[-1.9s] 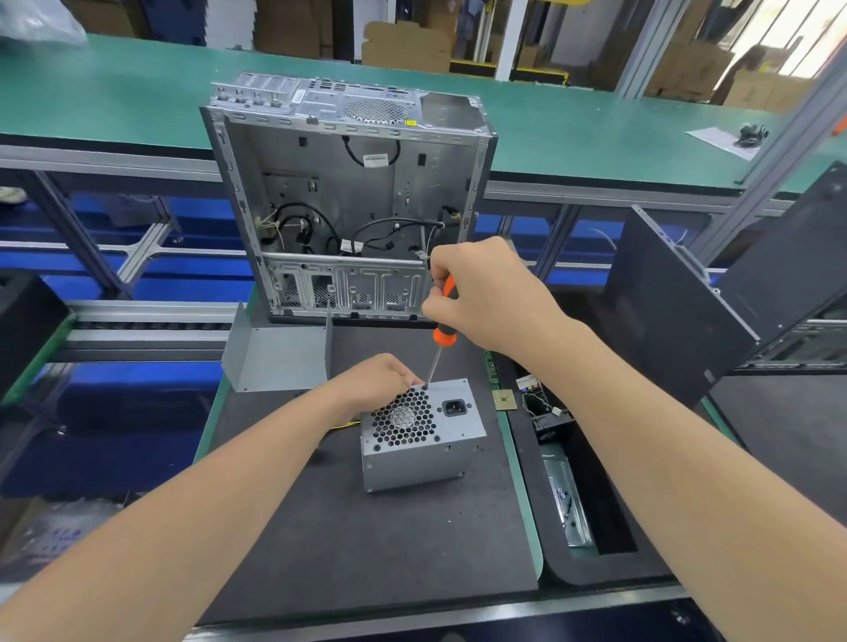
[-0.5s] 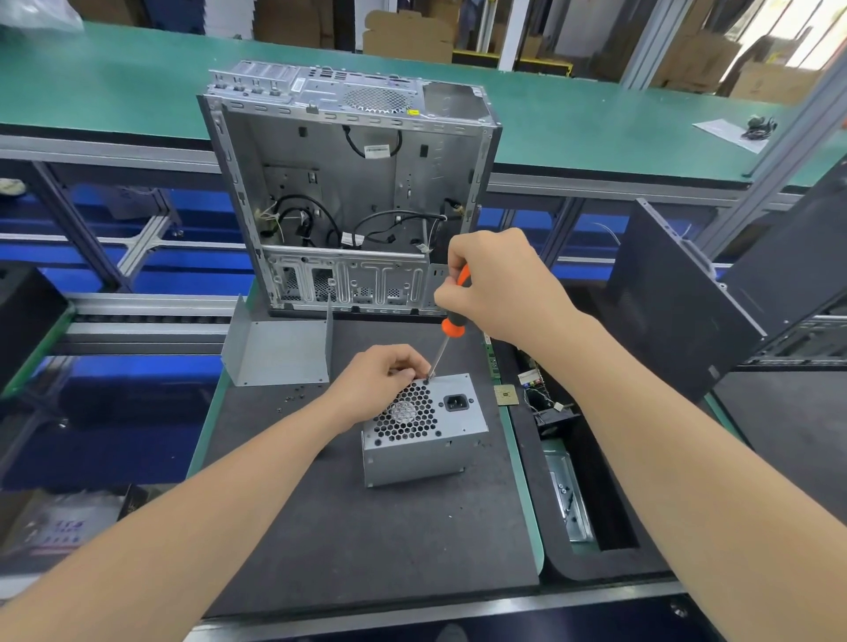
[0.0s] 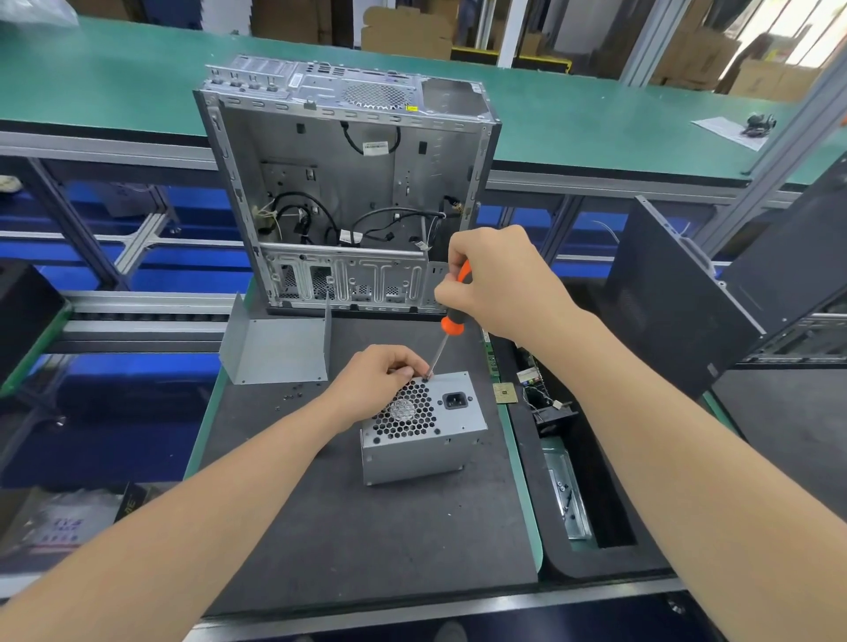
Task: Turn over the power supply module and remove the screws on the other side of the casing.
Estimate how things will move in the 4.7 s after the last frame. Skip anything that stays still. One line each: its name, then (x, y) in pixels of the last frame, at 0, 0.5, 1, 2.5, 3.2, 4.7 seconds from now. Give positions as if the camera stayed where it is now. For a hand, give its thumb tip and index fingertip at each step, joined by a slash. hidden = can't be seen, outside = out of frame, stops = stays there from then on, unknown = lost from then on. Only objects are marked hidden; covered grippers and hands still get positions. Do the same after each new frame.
orange and black screwdriver: (454, 319) (443, 320) (428, 316) (446, 321) (449, 320) (433, 313)
left hand: (405, 367)/(423, 374) (430, 376)/(434, 380) stops
right hand: (447, 279)/(458, 280) (418, 260)/(451, 272) (418, 309)/(418, 284) (436, 267)/(456, 264) (428, 274)/(451, 269) (444, 304)/(414, 297)

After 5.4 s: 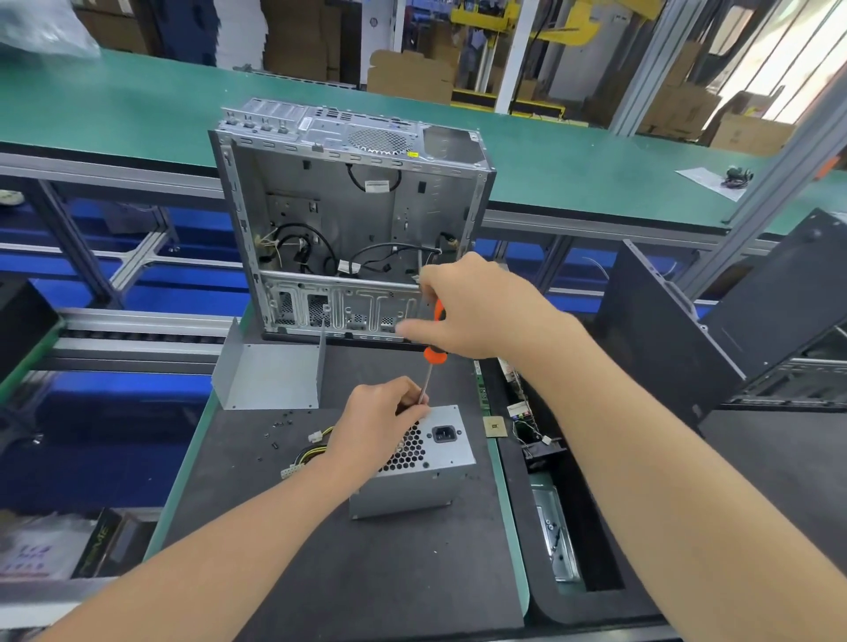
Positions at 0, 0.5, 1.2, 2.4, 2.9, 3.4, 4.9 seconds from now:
orange and black screwdriver: (435, 352) (435, 361) (385, 349) (388, 383) (392, 420) (391, 423) (369, 423)
left hand: (423, 408)/(421, 406) (414, 408)/(422, 405) (315, 407)/(313, 394) (339, 425)/(349, 427) (351, 469)/(353, 455) (349, 470)/(367, 467) (376, 469)/(391, 471)
right hand: (403, 322)/(445, 311) (436, 349)/(424, 321) (379, 324)/(379, 306) (381, 338)/(380, 328) (380, 376)/(379, 366) (387, 381)/(384, 372) (353, 401)/(364, 389)

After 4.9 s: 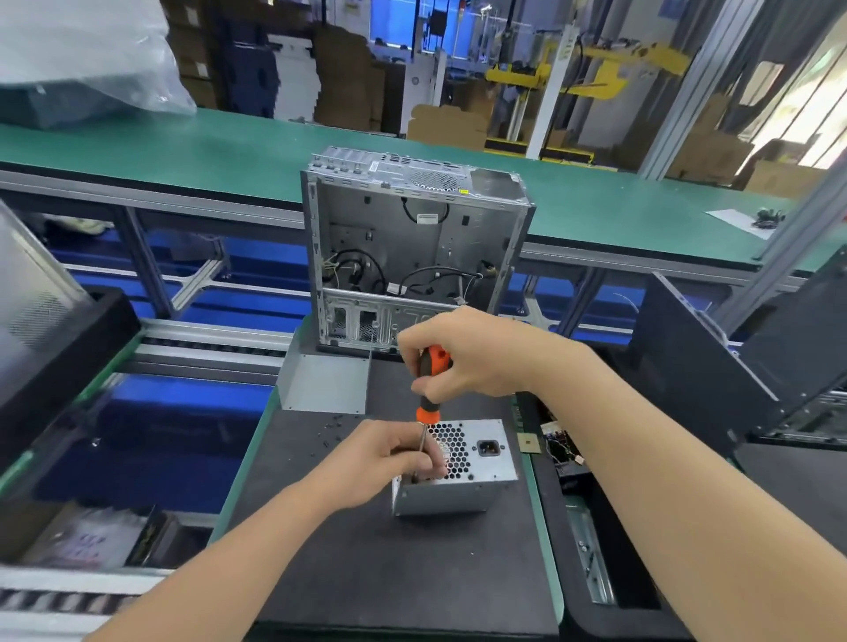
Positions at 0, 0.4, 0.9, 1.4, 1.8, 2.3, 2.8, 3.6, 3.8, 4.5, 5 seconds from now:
right hand: (417, 386)/(427, 376) (394, 369)/(434, 355) (431, 401)/(413, 393) (399, 353)/(436, 358) (430, 400)/(421, 394) (407, 388)/(417, 383) (393, 354)/(435, 353) (414, 351)/(430, 352) (429, 390)/(414, 394) (444, 396)/(426, 405) (402, 359)/(415, 354)

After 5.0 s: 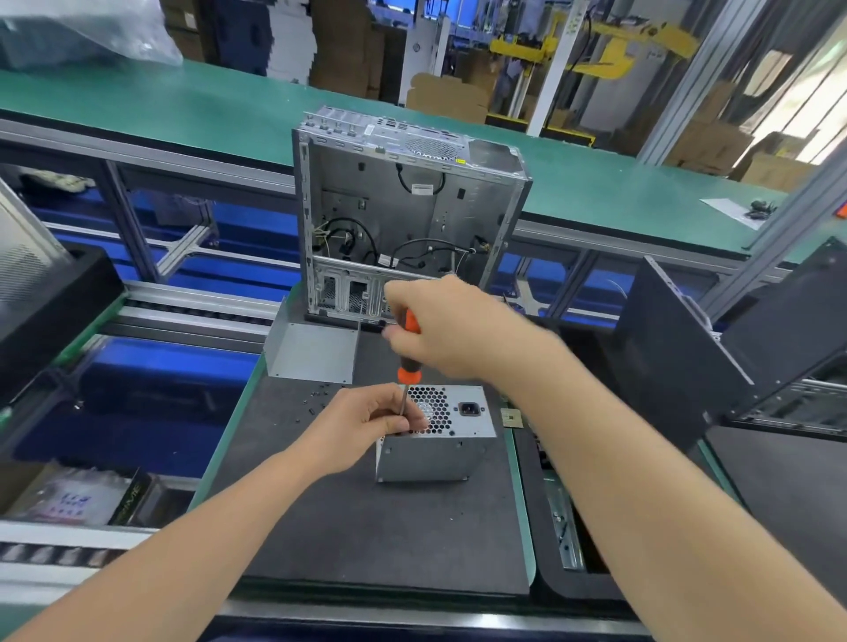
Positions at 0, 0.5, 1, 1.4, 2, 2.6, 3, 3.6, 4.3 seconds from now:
orange and black screwdriver: (410, 369) (412, 370) (416, 354) (412, 375) (414, 350) (429, 355) (473, 362) (492, 378) (486, 375)
left hand: (401, 421)/(418, 417) (402, 424)/(417, 421) (378, 429)/(405, 424) (404, 435)/(396, 435) (328, 396)/(330, 397) (319, 424)/(320, 417) (406, 375)/(429, 371) (422, 411)/(462, 418) (461, 420)/(471, 424)
right hand: (390, 326)/(403, 322) (370, 311)/(434, 322) (396, 354)/(402, 342) (398, 337)/(403, 343) (409, 309)/(415, 314) (426, 316)/(435, 325) (473, 323)/(480, 329) (492, 340)/(494, 344) (460, 318)/(507, 333)

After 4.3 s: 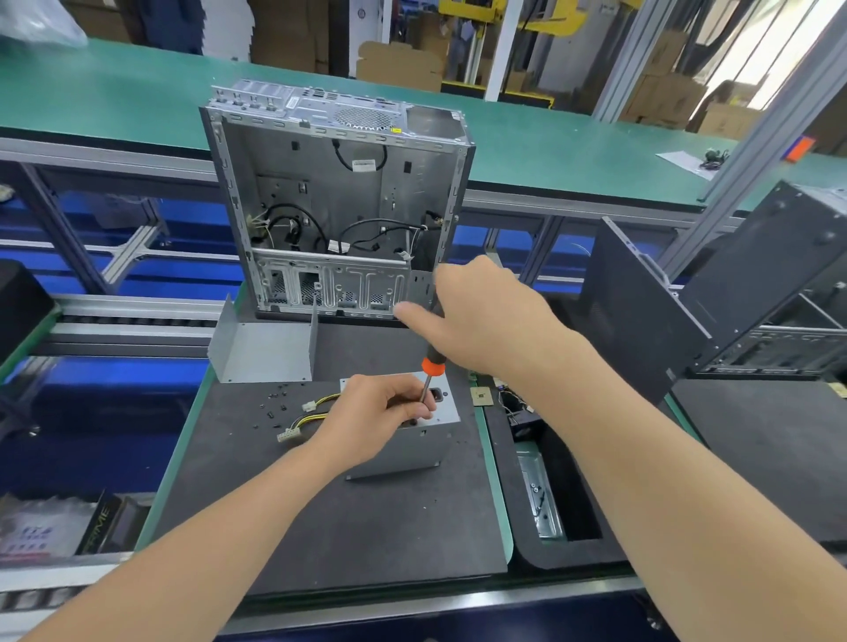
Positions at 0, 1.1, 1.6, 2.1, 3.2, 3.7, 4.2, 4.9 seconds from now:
right hand: (401, 304)/(452, 314) (407, 309)/(431, 308) (399, 340)/(434, 318) (438, 342)/(418, 346) (385, 310)/(442, 319) (405, 360)/(410, 333) (446, 351)/(433, 358) (467, 334)/(443, 356)

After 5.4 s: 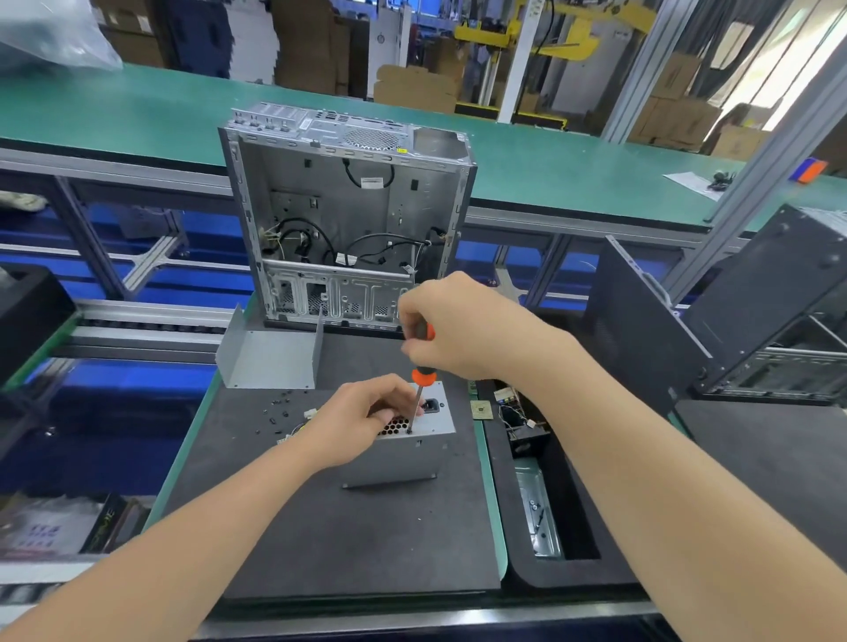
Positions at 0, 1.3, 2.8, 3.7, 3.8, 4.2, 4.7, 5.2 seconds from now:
orange and black screwdriver: (423, 372) (439, 360) (429, 366) (426, 370) (427, 369) (418, 368) (411, 375) (419, 352)
left hand: (380, 414)/(416, 408) (417, 419)/(422, 414) (392, 418)/(415, 422) (390, 417)/(404, 426) (390, 417)/(404, 427) (390, 419)/(403, 430) (406, 427)/(401, 432) (414, 417)/(405, 415)
right hand: (411, 340)/(418, 338) (428, 340)/(425, 327) (418, 343)/(416, 331) (418, 351)/(413, 337) (420, 350)/(414, 337) (420, 355)/(404, 340) (411, 363)/(393, 346) (410, 325)/(404, 316)

